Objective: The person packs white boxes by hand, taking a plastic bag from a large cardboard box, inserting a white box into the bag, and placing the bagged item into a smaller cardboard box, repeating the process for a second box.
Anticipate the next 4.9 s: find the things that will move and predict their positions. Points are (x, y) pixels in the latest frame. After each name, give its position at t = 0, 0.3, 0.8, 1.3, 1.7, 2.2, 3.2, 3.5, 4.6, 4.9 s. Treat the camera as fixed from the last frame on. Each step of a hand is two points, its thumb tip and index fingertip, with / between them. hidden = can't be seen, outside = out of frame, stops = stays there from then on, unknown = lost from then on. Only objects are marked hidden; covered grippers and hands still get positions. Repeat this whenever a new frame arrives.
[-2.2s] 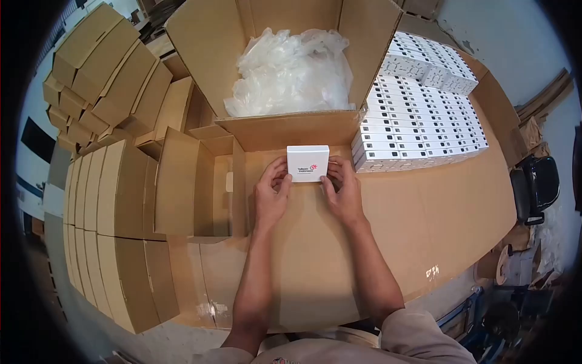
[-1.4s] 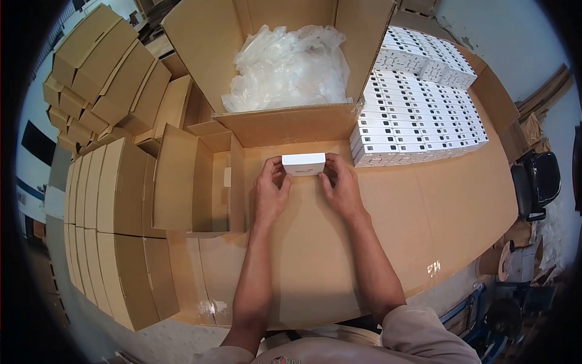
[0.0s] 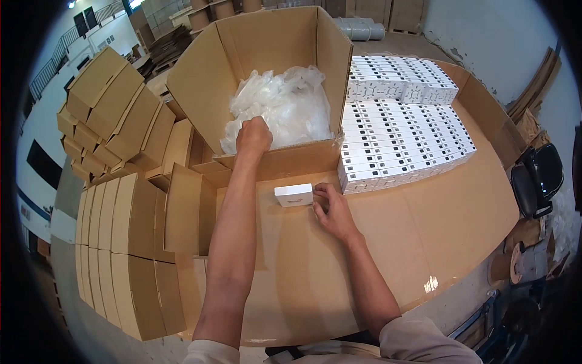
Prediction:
clear plastic bag: hidden (255, 122) (242, 116) (265, 169) (295, 217) (298, 215) (294, 215) (294, 218) (291, 209) (293, 216)
left hand: (263, 132)/(263, 130) (260, 117)/(256, 118) (253, 114)/(238, 102) (259, 168)/(254, 165) (295, 216)/(293, 217) (285, 209)/(288, 210) (269, 205)/(275, 209) (262, 203)/(272, 210) (261, 210)/(256, 197) (272, 209)/(270, 207)
right hand: (315, 205)/(319, 188) (316, 205)/(320, 189) (316, 205)/(320, 189) (318, 200)/(322, 186) (298, 220)/(302, 200) (309, 204)/(319, 206) (296, 214)/(303, 201) (295, 218)/(302, 208) (303, 221)/(305, 215) (305, 220)/(305, 207)

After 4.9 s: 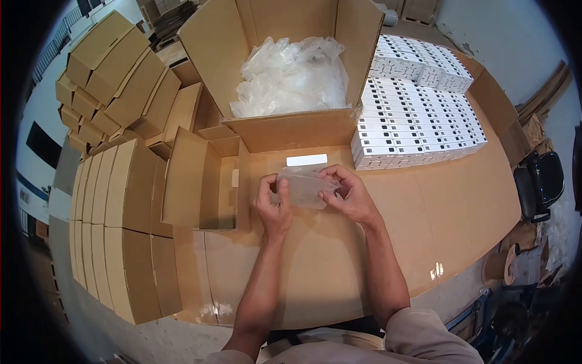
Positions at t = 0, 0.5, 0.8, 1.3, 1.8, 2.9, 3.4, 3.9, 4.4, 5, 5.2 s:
small white box with logo: (306, 164) (306, 164) (306, 164) (306, 164) (306, 164) (306, 164) (306, 164) (306, 164) (307, 164) (334, 141) (339, 140)
clear plastic bag: (306, 187) (303, 189) (300, 191) (298, 186) (305, 191) (310, 198) (308, 197) (314, 199) (306, 192) (309, 192) (312, 194)
left hand: (284, 179)/(280, 177) (276, 178)/(279, 186) (269, 175)/(275, 187) (292, 178)/(281, 174) (311, 190)/(292, 175) (317, 198)/(307, 186) (321, 202)/(308, 188) (323, 209)/(314, 192) (314, 203)/(302, 186) (317, 205)/(305, 187) (318, 207)/(308, 189)
right hand: (318, 193)/(319, 179) (313, 188)/(315, 177) (321, 172)/(321, 172) (317, 175)/(318, 179) (321, 177)/(325, 167) (321, 195)/(326, 182) (316, 192)/(317, 190) (331, 179)/(329, 173) (328, 174)/(325, 152) (352, 156)/(362, 145) (357, 155)/(362, 146)

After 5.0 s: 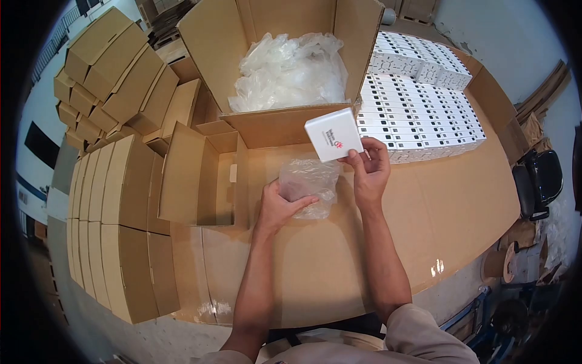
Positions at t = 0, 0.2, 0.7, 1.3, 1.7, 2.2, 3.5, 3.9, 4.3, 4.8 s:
small white box with logo: (334, 136) (339, 134) (324, 156) (317, 165) (316, 166) (307, 160) (305, 187) stops
left hand: (317, 200)/(304, 183) (318, 202)/(307, 184) (315, 197)/(304, 180) (315, 194)/(307, 176) (300, 178)/(298, 174) (288, 169)/(292, 167) (273, 165)/(285, 161) (270, 168)/(284, 161) (299, 176)/(295, 162) (300, 178)/(298, 177)
right hand: (352, 150)/(361, 139) (357, 149)/(362, 140) (348, 156)/(351, 148) (336, 160)/(342, 153) (336, 160)/(340, 154) (318, 175)/(325, 142) (320, 173)/(321, 170) (319, 174)/(320, 159) (315, 184)/(313, 173) (321, 179)/(322, 181)

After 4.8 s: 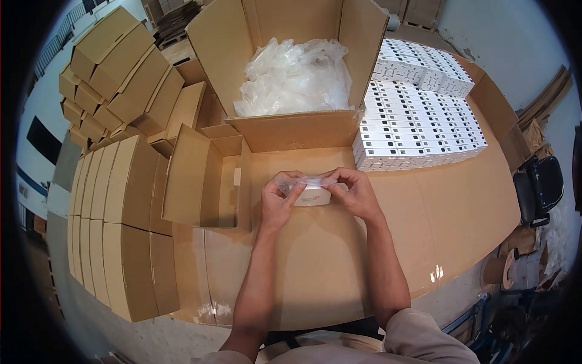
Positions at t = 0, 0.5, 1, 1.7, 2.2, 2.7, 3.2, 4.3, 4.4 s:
small white box with logo: (310, 192) (311, 192) (312, 192) (312, 192) (314, 190) (312, 191) (312, 192) (312, 180) (310, 178)
left hand: (303, 183)/(301, 181) (301, 179)/(292, 185) (301, 179)/(291, 185) (302, 179)/(291, 185) (298, 180)/(283, 173) (309, 190)/(300, 178) (310, 192)/(301, 176) (302, 229)/(271, 200) (298, 241)/(272, 213)
right hand: (323, 184)/(325, 186) (322, 182)/(332, 187) (323, 181)/(333, 186) (323, 197)/(319, 181) (324, 192)/(323, 181) (324, 193)/(323, 183) (323, 193)/(322, 179) (326, 185)/(327, 166) (324, 182)/(326, 163)

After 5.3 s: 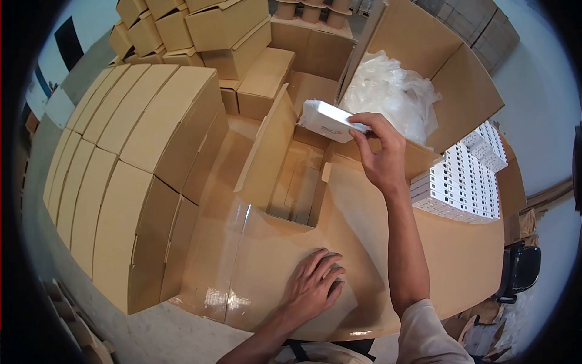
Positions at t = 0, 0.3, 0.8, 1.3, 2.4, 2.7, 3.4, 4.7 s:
small white box with logo: (332, 122) (312, 123) (304, 123) (319, 106) (319, 125) (313, 137) stops
clear plastic bag: (329, 121) (309, 122) (302, 120) (316, 103) (316, 121) (313, 132) stops
left hand: (342, 284)/(342, 274) (340, 285)/(339, 273) (341, 284)/(340, 273) (339, 278)/(337, 261) (340, 280)/(340, 262) (339, 280)/(339, 262) (359, 251)/(360, 233) (370, 207)/(372, 187)
right hand: (356, 131)/(354, 120) (331, 127)/(326, 116) (319, 122)/(312, 113) (347, 116)/(347, 105) (342, 134)/(334, 120) (339, 149)/(327, 130) (424, 201)/(432, 176) (443, 138)/(452, 111)

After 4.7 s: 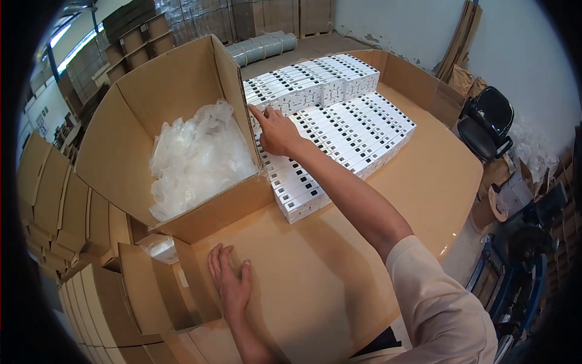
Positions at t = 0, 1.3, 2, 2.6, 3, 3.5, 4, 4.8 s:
small white box with logo: (264, 112) (273, 105) (265, 209) (238, 241) (241, 236) (242, 236) (242, 241) (241, 242)
left hand: (245, 265)/(232, 251) (246, 267)/(231, 252) (240, 263)/(226, 250) (224, 253)/(221, 244) (233, 255)/(222, 242) (233, 255)/(222, 242) (232, 257)/(223, 247) (197, 232)/(189, 224)
right hand: (267, 137)/(253, 107) (275, 120)/(267, 109) (287, 213)/(281, 198) (258, 249)/(252, 240) (261, 244)/(263, 238) (261, 242)/(262, 236) (263, 241)/(265, 237) (268, 244)/(267, 233)

